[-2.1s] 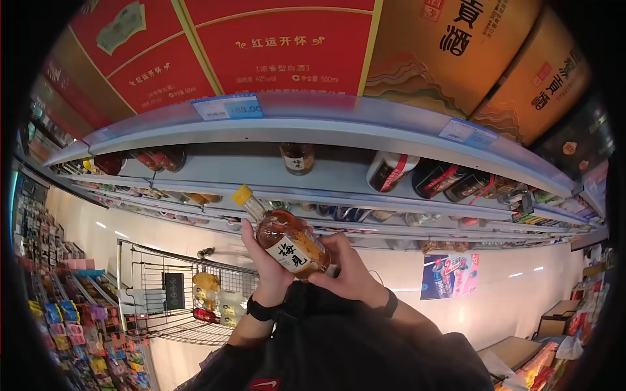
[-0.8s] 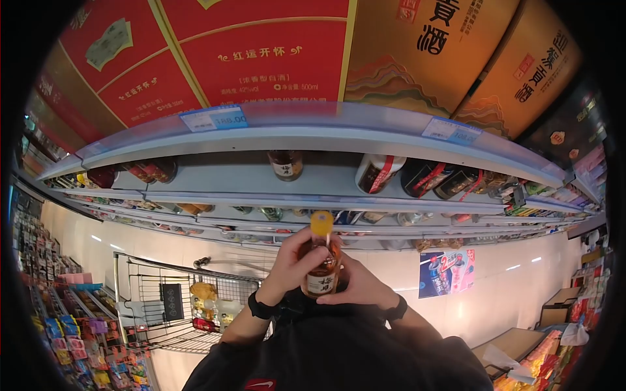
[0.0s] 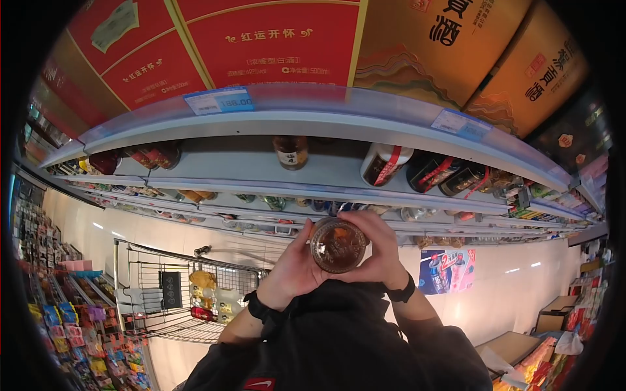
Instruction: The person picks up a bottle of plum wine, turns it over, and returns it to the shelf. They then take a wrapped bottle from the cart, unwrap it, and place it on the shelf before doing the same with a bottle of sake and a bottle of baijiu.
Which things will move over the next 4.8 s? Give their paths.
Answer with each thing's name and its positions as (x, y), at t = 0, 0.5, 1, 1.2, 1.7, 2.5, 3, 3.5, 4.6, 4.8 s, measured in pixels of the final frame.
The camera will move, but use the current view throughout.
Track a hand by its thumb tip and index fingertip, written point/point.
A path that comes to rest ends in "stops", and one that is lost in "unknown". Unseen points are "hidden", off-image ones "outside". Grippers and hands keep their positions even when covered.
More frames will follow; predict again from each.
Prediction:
amber plum wine bottle with yellow cap: (337, 244) (328, 248) (315, 235) (319, 234) (334, 202) (328, 155) (325, 153) (327, 151) (307, 152) (307, 152)
left hand: (304, 221)/(336, 225) (298, 213)/(330, 215) (309, 212)/(320, 195) (322, 218)/(327, 197) (332, 227)/(313, 177) (339, 196)/(311, 154) (333, 181)/(312, 153) (333, 174)/(313, 152) (225, 281)/(213, 274) (192, 310)/(185, 307)
right hand: (333, 269)/(342, 214) (331, 279)/(340, 234) (332, 270)/(330, 240) (325, 265)/(327, 231) (320, 225)/(341, 179) (314, 168)/(337, 135) (314, 169)/(331, 141) (320, 164)/(337, 133) (233, 282)/(219, 250) (219, 290)/(203, 264)

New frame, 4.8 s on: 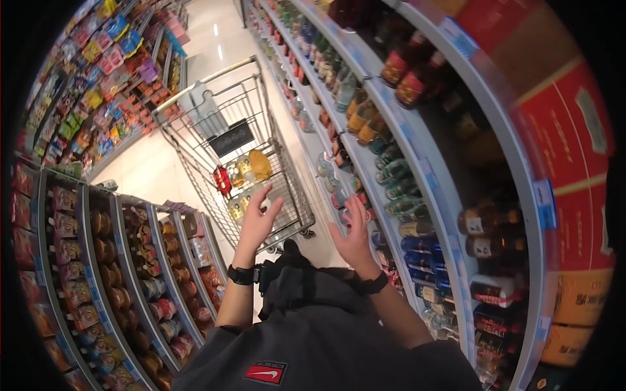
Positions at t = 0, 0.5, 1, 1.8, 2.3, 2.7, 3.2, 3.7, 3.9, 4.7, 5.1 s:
gold-capped bottle in yellow-brown paper: (259, 164) (259, 164) (259, 164) (262, 162) (265, 161) (254, 165) (251, 187) (283, 209) (306, 218) (330, 270) (357, 211)
left hand: (281, 201)/(270, 187) (206, 195)/(202, 192) (251, 161)/(245, 161) (258, 159)/(253, 166) (264, 153)/(266, 159) (253, 159)/(253, 161) (245, 183)/(249, 180) (279, 207)/(284, 203) (301, 207)/(307, 210) (339, 242)/(347, 248) (355, 177)/(366, 180)
right hand: (333, 225)/(353, 196) (272, 189)/(278, 168) (266, 174)/(268, 183) (269, 168)/(267, 171) (270, 168)/(268, 170) (260, 176)/(261, 176) (266, 169)/(276, 154) (280, 194)/(279, 184) (309, 200)/(302, 198) (337, 264)/(342, 248) (402, 232)/(370, 223)

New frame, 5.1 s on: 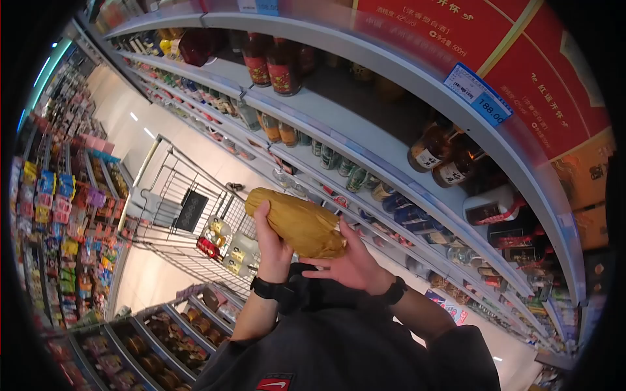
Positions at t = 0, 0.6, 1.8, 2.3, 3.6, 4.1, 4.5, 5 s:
gold-capped bottle in yellow-brown paper: (296, 224) (318, 217) (350, 214) (352, 216) (371, 216) (359, 214) (374, 215) (378, 217)
left hand: (265, 202)/(282, 195) (225, 216)/(275, 202) (331, 261)/(312, 213) (307, 245)/(325, 223) (332, 237)/(330, 208) (315, 238)/(336, 225) (347, 246)/(337, 208) (324, 237)/(347, 222)
right hand: (341, 222)/(309, 230) (370, 187)/(342, 178) (394, 195)/(368, 175) (414, 213)/(376, 183) (400, 203)/(393, 179) (410, 208)/(390, 180) (408, 196)/(379, 181) (427, 215)/(382, 179)

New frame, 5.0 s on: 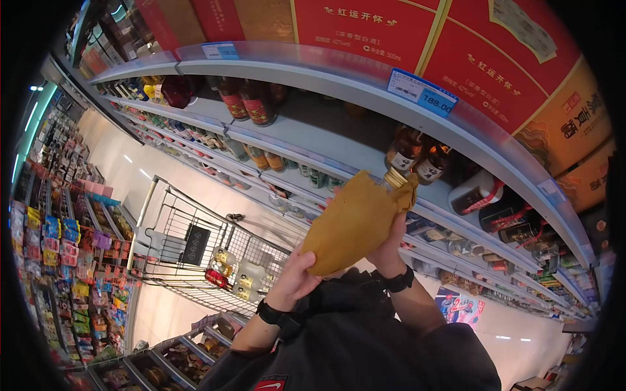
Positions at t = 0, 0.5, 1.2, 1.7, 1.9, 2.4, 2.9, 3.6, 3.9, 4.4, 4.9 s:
gold-capped bottle in yellow-brown paper: (356, 223) (370, 226) (357, 220) (336, 208) (340, 212) (322, 256) (315, 252) (333, 230) (328, 233) (322, 235) (313, 233)
left hand: (308, 249)/(331, 233) (352, 273)/(330, 229) (295, 239)/(333, 235) (305, 254)/(299, 219) (292, 247)/(321, 225) (334, 279)/(328, 234) (333, 275)/(325, 229) (342, 288)/(344, 250) (309, 242)/(332, 242) (303, 250)/(327, 244) (283, 245)/(312, 245)
right hand: (399, 213)/(355, 188) (417, 204)/(372, 193) (402, 194)/(348, 187) (330, 231)/(338, 191) (338, 229)/(342, 188) (331, 291)/(318, 213) (318, 284)/(308, 221) (346, 208)/(328, 191) (336, 200)/(316, 199) (333, 199)/(310, 200) (330, 194)/(298, 207)

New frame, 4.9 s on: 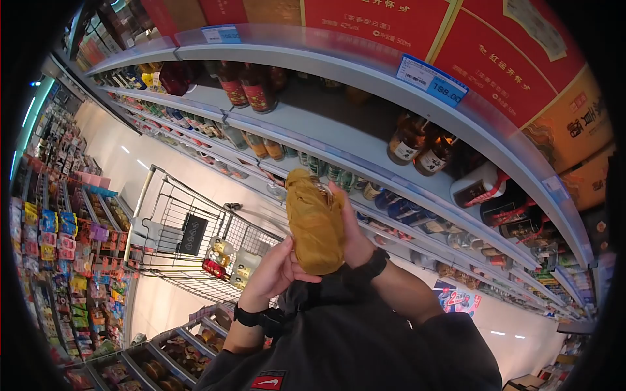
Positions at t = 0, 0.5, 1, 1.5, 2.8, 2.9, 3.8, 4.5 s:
gold-capped bottle in yellow-brown paper: (315, 223) (305, 237) (284, 216) (307, 173) (341, 103) (345, 105) (351, 107) (353, 103)
left hand: (284, 235)/(313, 235) (284, 268)/(302, 241) (309, 265)/(304, 219) (313, 202)/(305, 154) (340, 118)/(329, 83) (345, 120)/(331, 82) (348, 121)/(340, 96) (351, 116)/(344, 86)
right hand: (332, 183)/(299, 195) (322, 205)/(292, 201) (280, 235)/(291, 168) (284, 200)/(319, 141) (331, 113)/(353, 85) (335, 112)/(355, 85) (344, 112)/(370, 92) (344, 107)/(365, 90)

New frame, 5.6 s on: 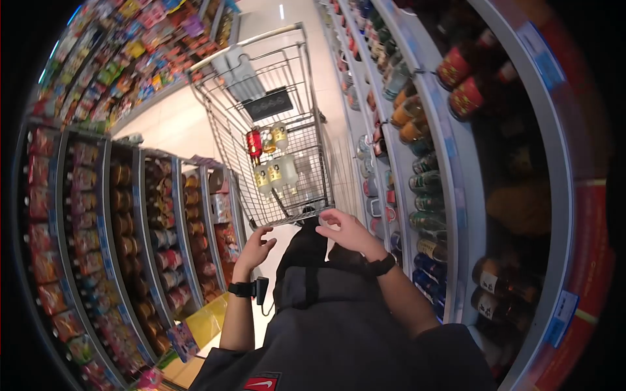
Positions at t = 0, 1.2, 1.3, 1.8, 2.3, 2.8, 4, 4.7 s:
frosted white sake bottle: (290, 171) (290, 171) (290, 171) (290, 166) (283, 179) (278, 217) (369, 242) (317, 184)
left hand: (275, 240)/(271, 230) (273, 176)/(270, 176) (278, 164)/(275, 164) (288, 160)/(279, 154) (279, 161)/(273, 162) (262, 195)/(269, 192) (268, 212)/(243, 194) (255, 210)/(244, 218)
right hand: (319, 231)/(323, 217) (295, 181)/(301, 181) (291, 179)/(299, 176) (287, 174)/(294, 165) (278, 179)/(283, 177) (280, 220)/(280, 202) (356, 253)/(377, 226) (305, 176)/(309, 173)

